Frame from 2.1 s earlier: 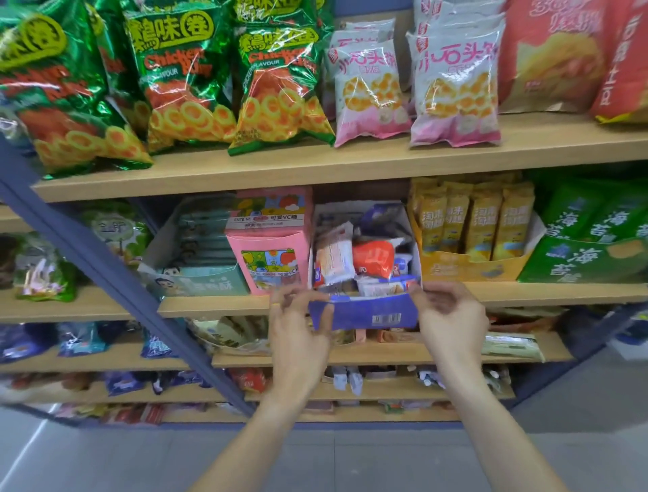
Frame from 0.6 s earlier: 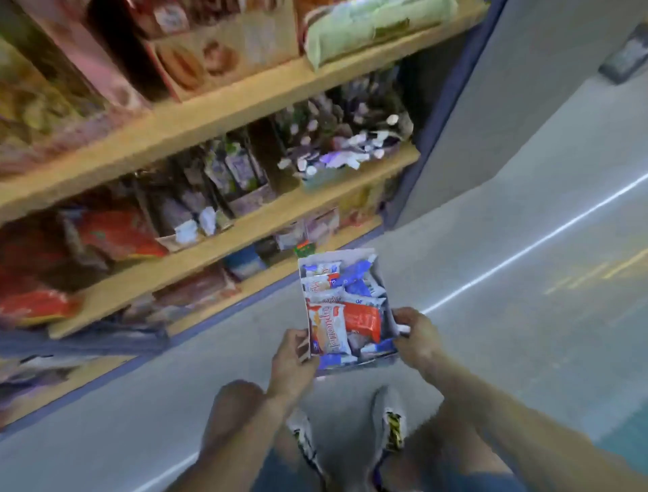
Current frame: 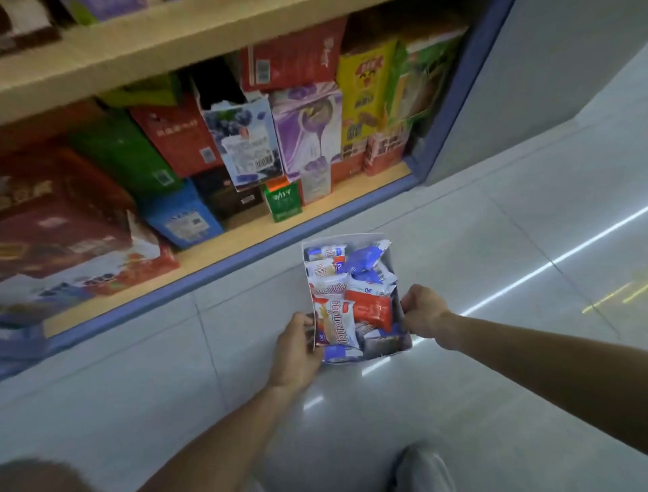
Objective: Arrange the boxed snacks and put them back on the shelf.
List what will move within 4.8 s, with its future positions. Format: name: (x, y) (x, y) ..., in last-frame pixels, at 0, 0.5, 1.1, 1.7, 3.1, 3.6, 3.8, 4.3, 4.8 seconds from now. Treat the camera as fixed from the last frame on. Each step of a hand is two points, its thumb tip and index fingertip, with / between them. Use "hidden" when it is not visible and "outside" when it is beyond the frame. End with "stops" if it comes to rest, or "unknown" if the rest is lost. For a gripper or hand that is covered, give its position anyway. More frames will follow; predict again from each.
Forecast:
blue and white snack packet: (362, 260) (367, 268) (362, 278) (368, 264) (409, 278) (423, 321) stops
red and white snack packet: hidden hidden hidden (349, 289) (288, 283) (285, 343) (293, 346) stops
blue and white snack packet: hidden hidden hidden hidden (274, 253) (276, 314) stops
blue and white snack packet: hidden hidden hidden hidden (365, 280) (365, 280) (362, 279) (392, 245) (441, 268)
left hand: (323, 349)/(317, 331) (339, 290)/(331, 271) (343, 346)/(331, 322) (369, 301)/(354, 246) (299, 274)/(283, 254) (290, 338)/(274, 324) (292, 322)/(256, 291) (311, 267)/(304, 249) (390, 322)/(375, 282)
right hand: (399, 327)/(405, 318) (370, 273)/(352, 251) (360, 332)/(361, 281) (362, 283)/(361, 266) (418, 239)/(415, 248) (379, 280)/(370, 258) (376, 284)/(370, 262) (406, 237)/(405, 228) (453, 254)/(449, 241)

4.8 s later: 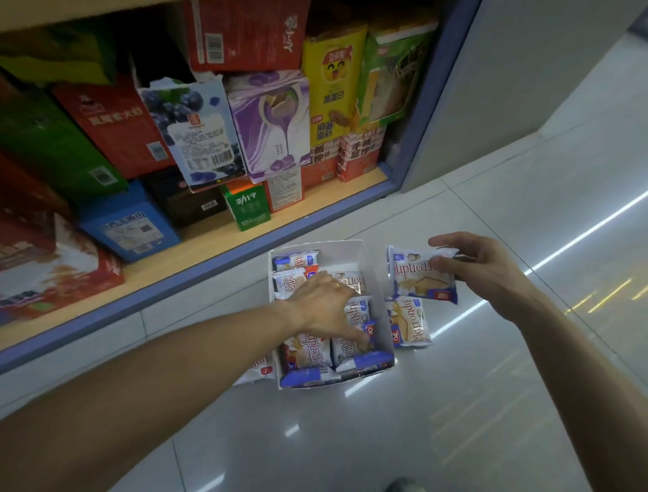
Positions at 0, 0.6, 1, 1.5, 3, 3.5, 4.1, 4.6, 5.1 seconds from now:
blue and white snack packet: (408, 321) (408, 321) (408, 321) (408, 321) (410, 245) (342, 294) hidden hidden hidden
blue and white snack packet: (422, 274) (366, 305) (350, 329) hidden hidden hidden hidden hidden hidden
blue and white snack packet: (295, 261) (295, 261) (295, 261) (295, 261) (295, 261) (295, 261) (294, 278) (336, 272) (339, 267)
left hand: (369, 337)/(351, 294) (348, 310)/(348, 283) (346, 321)/(347, 294) (352, 331)/(360, 293) (338, 336)/(347, 297) (343, 337)/(341, 288) (334, 346)/(330, 288) (293, 306)/(300, 288) (286, 288)/(295, 281)
right hand: (434, 258)/(430, 245) (364, 304)/(358, 291) (349, 347)/(344, 336) (349, 277)/(345, 267) (404, 248)/(425, 223) (345, 291)/(347, 280) (312, 273)/(313, 255) (354, 267)/(357, 256) (309, 330)/(308, 320)

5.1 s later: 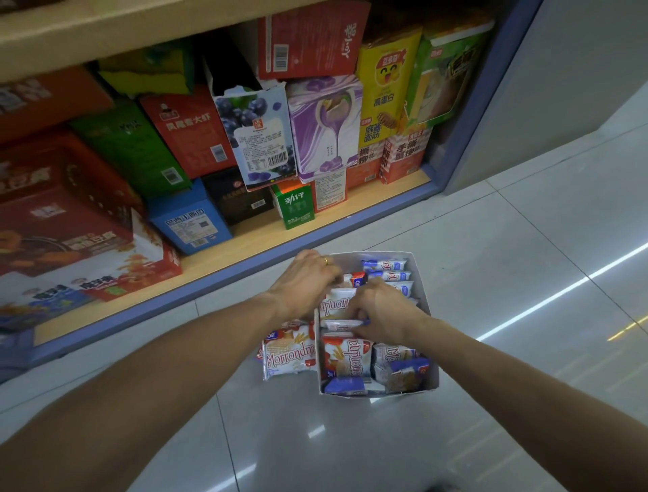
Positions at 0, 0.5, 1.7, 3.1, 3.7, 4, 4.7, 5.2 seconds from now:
blue and white snack packet: (341, 325) (374, 283) (424, 262) (429, 332) (397, 357) hidden hidden hidden
blue and white snack packet: hidden hidden hidden hidden hidden hidden (337, 354) (379, 301)
left hand: (332, 284)/(340, 278) (347, 311)/(341, 279) (354, 285)/(350, 259) (393, 354)/(392, 331) (349, 355)/(350, 304) (344, 323)/(345, 300) (335, 298)/(334, 280) (323, 289)/(318, 268)
right hand: (353, 326)/(352, 317) (391, 284)/(394, 274) (441, 253)/(444, 247) (441, 314)/(439, 308) (394, 359)/(391, 328) (349, 378)/(356, 365) (353, 339)/(344, 321) (382, 302)/(386, 284)

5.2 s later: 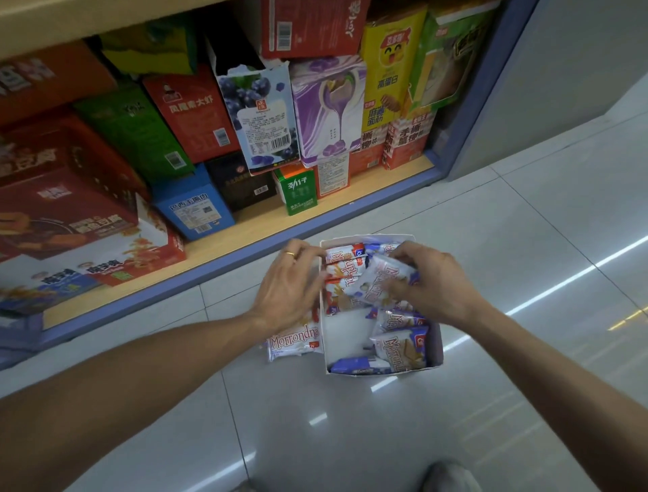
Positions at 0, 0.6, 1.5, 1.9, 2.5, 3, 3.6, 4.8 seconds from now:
red and white snack packet: (295, 338) (271, 281) (359, 307) (349, 307) stops
blue and white snack packet: (383, 281) (413, 264) (439, 285) (405, 341) (400, 353) (386, 354) (407, 363) (407, 363)
blue and white snack packet: (358, 365) (358, 365) (358, 365) (360, 358) (360, 355) (348, 338) (384, 301) (401, 269)
left hand: (326, 272)/(322, 251) (274, 290)/(265, 270) (368, 329)/(358, 311) (353, 347)/(347, 342) (354, 356)/(362, 333) (341, 342)/(348, 328) (376, 301)/(379, 282) (290, 324)/(276, 278)
right hand: (385, 283)/(389, 265) (416, 258)/(427, 249) (437, 281)/(442, 267) (410, 335)/(405, 316) (406, 359)/(398, 329) (391, 354)/(387, 324) (392, 313)/(394, 272) (415, 262)/(419, 249)

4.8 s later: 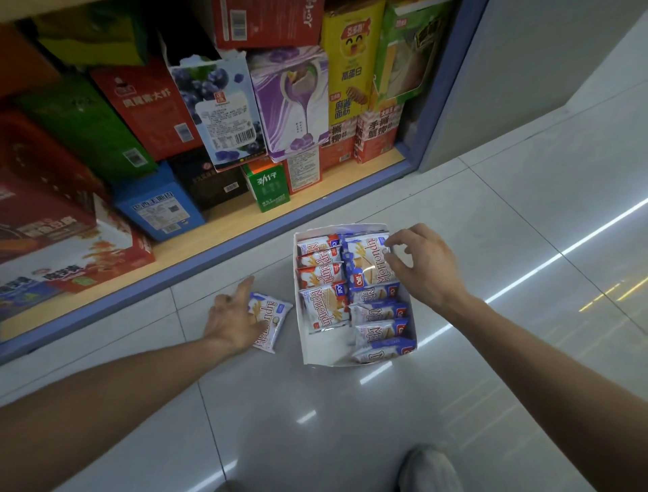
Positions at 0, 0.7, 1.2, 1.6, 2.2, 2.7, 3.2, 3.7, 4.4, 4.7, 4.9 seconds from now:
blue cardboard snack box: (353, 296) (353, 296) (353, 296) (353, 296) (353, 296) (348, 264) hidden hidden hidden hidden hidden
blue and white snack packet: (267, 321) (328, 267) (385, 302) (379, 304) (373, 287) stops
blue and white snack packet: (384, 350) (388, 347) (397, 347) stops
left hand: (264, 322)/(249, 276) (330, 276)/(311, 243) (389, 303)/(369, 266) (381, 317)/(362, 266) (318, 313)/(278, 276) (306, 291)/(291, 230) unknown
right hand: (385, 253)/(389, 240) (403, 348)/(402, 329) (410, 306)/(412, 283) (403, 314)/(398, 288) (417, 287)/(414, 274) (415, 254)/(399, 242) unknown

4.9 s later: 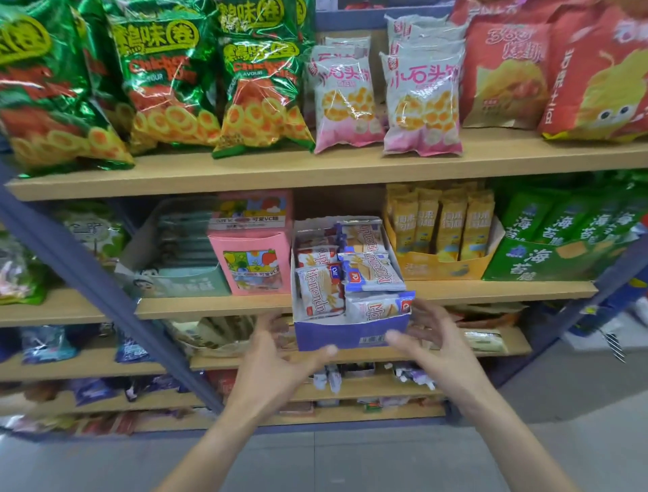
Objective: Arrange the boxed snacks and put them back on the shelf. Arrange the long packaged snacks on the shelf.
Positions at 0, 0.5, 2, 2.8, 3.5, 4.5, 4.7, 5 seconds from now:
blue cardboard snack box: (348, 286) (342, 257) (339, 248) stops
long pale green snack pack: (482, 340) (482, 340) (482, 340) (475, 339) (521, 320) (429, 381) (423, 381) (412, 395)
long pale green snack pack: hidden hidden hidden (487, 349) (488, 340) (466, 340) (467, 347) (489, 380)
left hand: (334, 346)/(287, 306) (305, 289)/(299, 313) (369, 381)/(363, 354) (471, 351)/(450, 332) (475, 351)/(460, 350) (442, 374)/(434, 375) (435, 376)/(432, 379) (427, 390)/(425, 396)
right hand: (385, 335)/(407, 302) (375, 285)/(392, 276) (416, 389)/(428, 382) (516, 330)/(523, 321) (551, 338)/(554, 322) (486, 341)/(500, 337) (487, 350)/(500, 350) (514, 395)/(508, 389)

